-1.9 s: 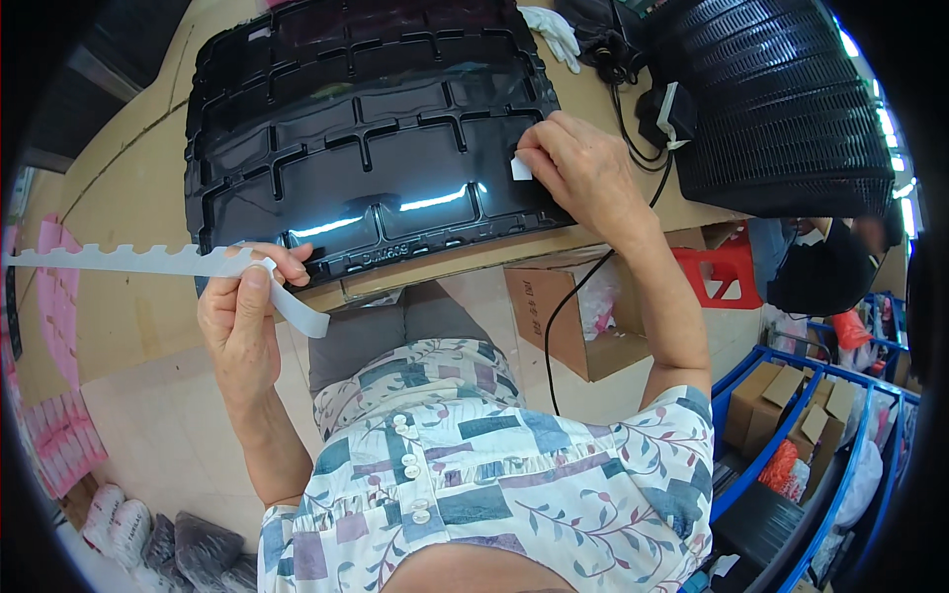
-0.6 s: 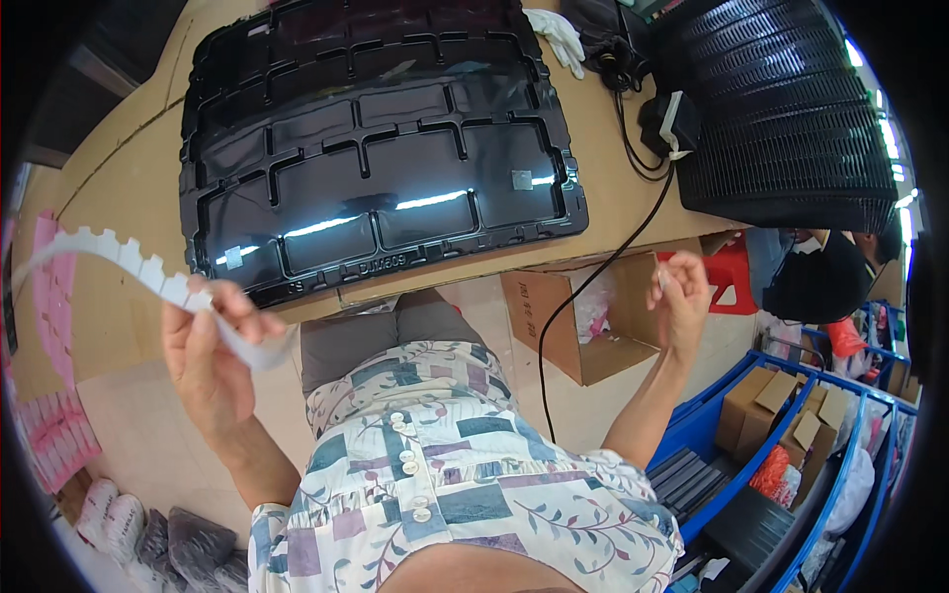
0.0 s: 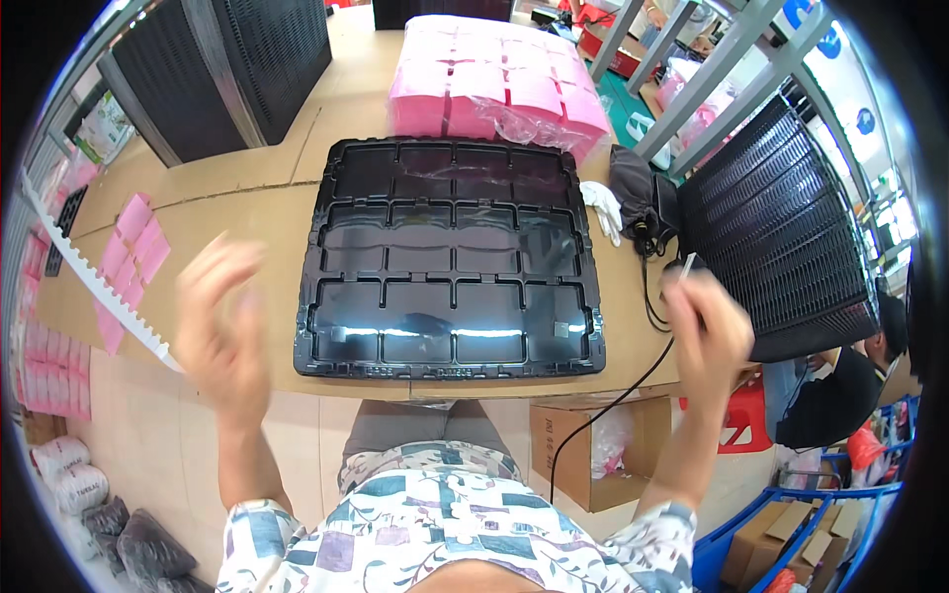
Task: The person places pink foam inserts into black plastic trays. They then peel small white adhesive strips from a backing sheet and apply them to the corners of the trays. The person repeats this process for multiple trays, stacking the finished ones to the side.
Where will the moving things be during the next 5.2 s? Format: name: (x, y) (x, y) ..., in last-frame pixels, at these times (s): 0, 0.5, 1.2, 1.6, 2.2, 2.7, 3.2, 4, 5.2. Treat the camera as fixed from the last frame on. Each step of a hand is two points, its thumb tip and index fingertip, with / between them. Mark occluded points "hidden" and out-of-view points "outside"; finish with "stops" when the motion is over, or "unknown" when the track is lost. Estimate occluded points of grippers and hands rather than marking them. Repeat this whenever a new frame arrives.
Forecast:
pink slotted foam insert: (486, 67) (486, 67) (493, 37) (497, 47) (463, 213) (453, 231) (457, 238) (436, 247) (452, 245)
left hand: (246, 285)/(244, 260) (420, 116)/(423, 114) (446, 50)/(455, 34) (435, 58)/(452, 46) (371, 293)/(389, 274) (318, 318)/(331, 304) (317, 322)/(325, 313) (310, 344)/(327, 325) (309, 344)/(321, 326)
right hand: (665, 282)/(670, 276) (529, 94)/(540, 102) (535, 37)/(549, 49) (574, 84)/(564, 74) (560, 292)/(545, 265) (602, 315)/(598, 291) (595, 325)/(594, 308) (593, 314)/(597, 306) (588, 313)/(591, 306)

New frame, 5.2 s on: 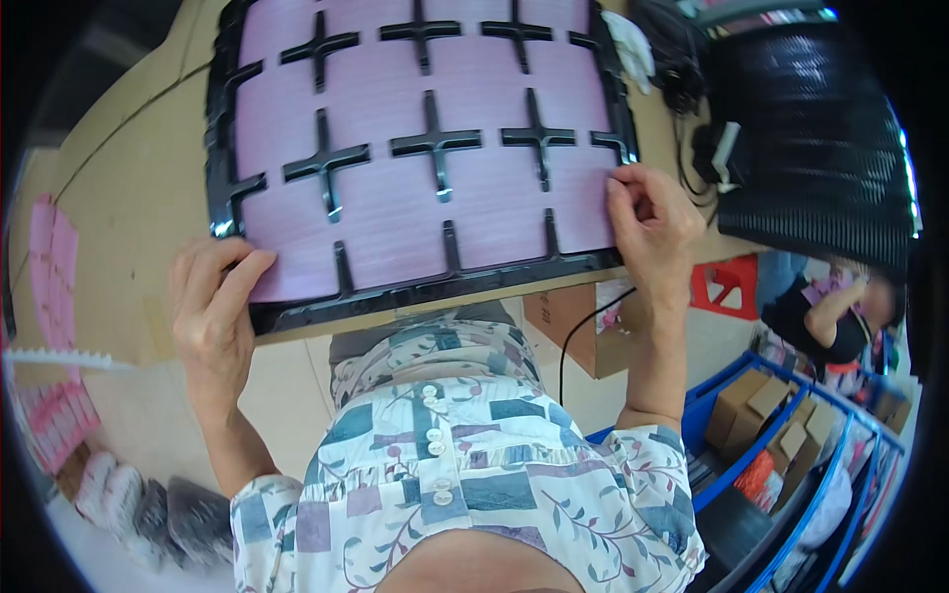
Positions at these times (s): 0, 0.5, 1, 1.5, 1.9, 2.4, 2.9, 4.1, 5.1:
black plastic tray: (430, 119) (430, 119) (430, 119) (430, 119) (430, 119) (430, 119) (430, 119) (417, 103) (429, 98)
pink slotted foam insert: (427, 92) (400, 96) (428, 96) (428, 96) (428, 96) (428, 96) (428, 96) (409, 93) (434, 86)
left hand: (250, 286)/(257, 258) (254, 292)/(263, 255) (367, 342)/(315, 244) (411, 96)/(413, 36) (464, 52)/(463, 5) (331, 78)/(308, 7) (299, 67)/(285, 14) (263, 15)/outside (248, 244)/(220, 185)
right hand: (622, 185)/(627, 178) (627, 200)/(640, 184) (578, 285)/(596, 209) (552, 56)/(557, 30) (539, 28)/(552, 9) (543, 28)/outside (576, 30)/(567, 2) (616, 80)/(609, 50) (568, 258)/(575, 240)

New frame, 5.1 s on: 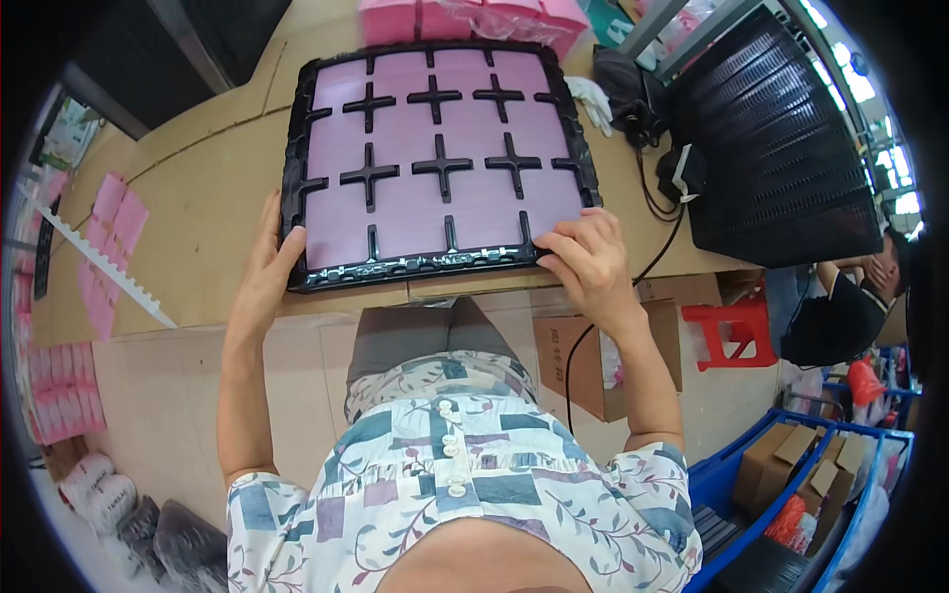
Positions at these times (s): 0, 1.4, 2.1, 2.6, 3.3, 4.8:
white backing strip with adhesive tabs: (99, 261) (99, 261) (99, 261) (127, 273) (186, 249) (210, 210)
black plastic tray: (439, 145) (871, 142) hidden hidden hidden hidden
pink slotted foam insert: (439, 130) (879, 141) hidden hidden hidden hidden
left hand: (302, 227)/(284, 192) (824, 95)/(810, 102) (131, 307)/(122, 303) (193, 297)/(187, 280) (280, 257)/(283, 241) (310, 235)/(245, 218)
right hand: (547, 259)/(547, 238) (847, 155)/(855, 133) (865, 170)/(866, 157) (350, 261)/(330, 250) (305, 259)/(309, 257) (304, 253)/(314, 251)

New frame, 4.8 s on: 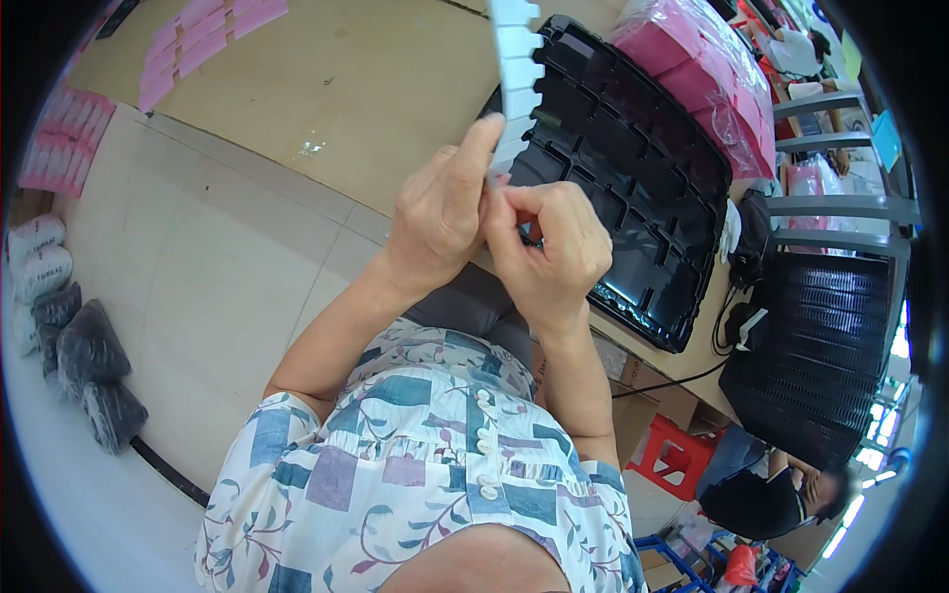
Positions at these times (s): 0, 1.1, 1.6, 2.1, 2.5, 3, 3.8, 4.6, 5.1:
white backing strip with adhesive tabs: (516, 86) (432, 82) (410, 69) (405, 67) (364, 58) (337, 50) (410, 76) (433, 41) (419, 19)
small white adhesive tab: hidden (499, 190) (502, 192) (547, 201) (584, 211) hidden hidden hidden hidden
left hand: (502, 175)/(487, 113) (460, 186)/(455, 116) (459, 191)/(458, 119) (456, 193)/(454, 122) (412, 193)/(386, 116) (424, 206)/(362, 116) (466, 135)/(464, 139) (454, 256)/(446, 255) (475, 244)/(474, 232)
right hand: (501, 191)/(516, 200) (512, 183)/(525, 185) (524, 180)/(526, 182) (506, 196)/(516, 191) (589, 196)/(592, 199) (428, 161)/(428, 160) (475, 170)/(484, 173) (601, 59)/(606, 63) (584, 48)/(591, 48)

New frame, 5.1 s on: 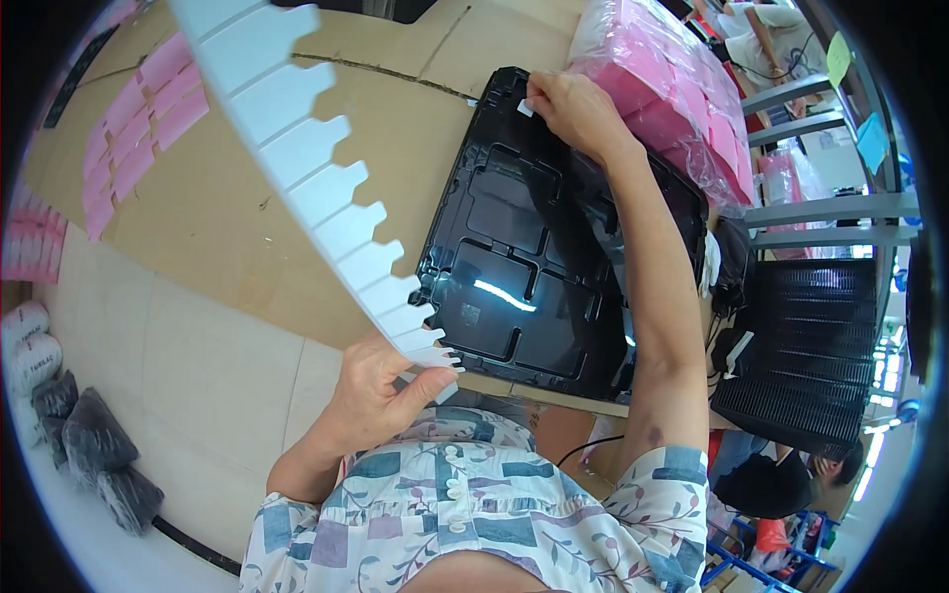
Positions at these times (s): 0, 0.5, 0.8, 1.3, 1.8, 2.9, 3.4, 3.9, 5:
white backing strip with adhesive tabs: (323, 200) (299, 195) (301, 194) (296, 198) (285, 204) (260, 226) (257, 238) (274, 219) (440, 314)
small white adhesive tab: (525, 108) (521, 107) (518, 107) (526, 108) (526, 108) (523, 106) (585, 68) (705, 412) hidden
left hand: (448, 375)/(446, 361) (451, 376)/(445, 362) (454, 378)/(447, 364) (452, 378)/(444, 368) (449, 378)/(439, 373) (450, 379)/(438, 377) (449, 383)/(437, 379) (388, 334)/(391, 315) (469, 407)/(474, 368)
right hand: (534, 95)/(542, 92) (530, 99)/(538, 98) (526, 105)/(533, 92) (537, 93)/(546, 91) (540, 101)/(543, 99) (539, 102)/(543, 103) (579, 70)/(578, 79) (706, 406)/(701, 389) (607, 444)/(617, 433)

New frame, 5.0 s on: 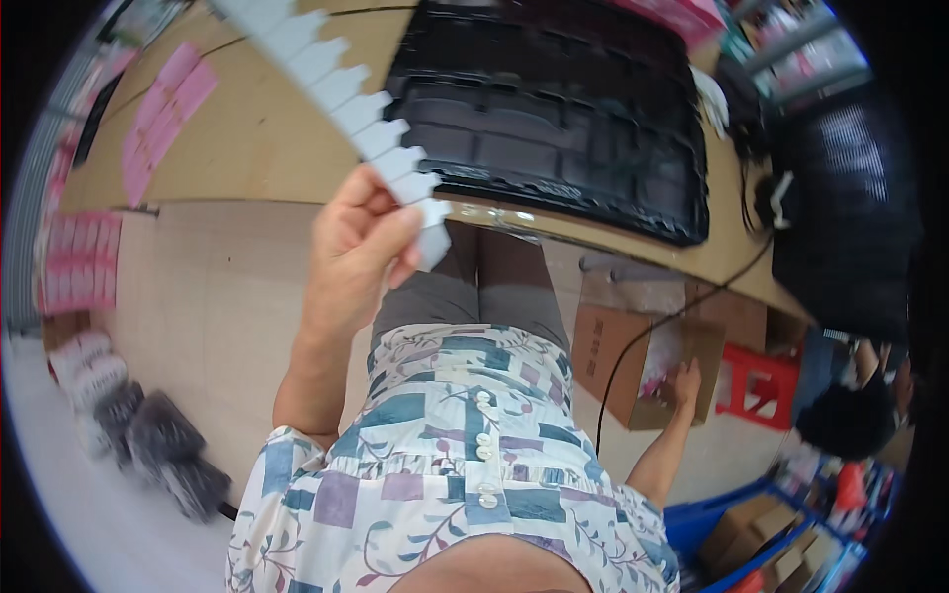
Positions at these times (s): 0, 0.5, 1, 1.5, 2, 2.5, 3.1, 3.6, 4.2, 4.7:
white backing strip with adhesive tabs: (353, 111) (366, 104) (388, 93) (390, 89) (338, 98) (252, 87) (348, 42) outside (302, 44) (292, 51)
small white adhesive tab: hidden hidden hidden hidden (445, 230) (490, 6) (456, 55) (463, 25) (469, 3) (463, 5)
left hand: (410, 208)/(415, 173) (414, 192)/(410, 191) (440, 186)/(438, 178) (449, 191)/(450, 170) (413, 138)/(436, 144) (383, 134)/(402, 137) (373, 71)/(383, 62) (362, 16)/(376, 8) (376, 115)/(378, 100) (385, 124)/(384, 112)
right hand: (676, 366)/(687, 354) (694, 376)/(703, 359) (769, 343)/(771, 328) (483, 187)/(493, 176) (485, 216)/(481, 206) outside (445, 44)/(443, 58) (393, 64)/(377, 74) outside outside

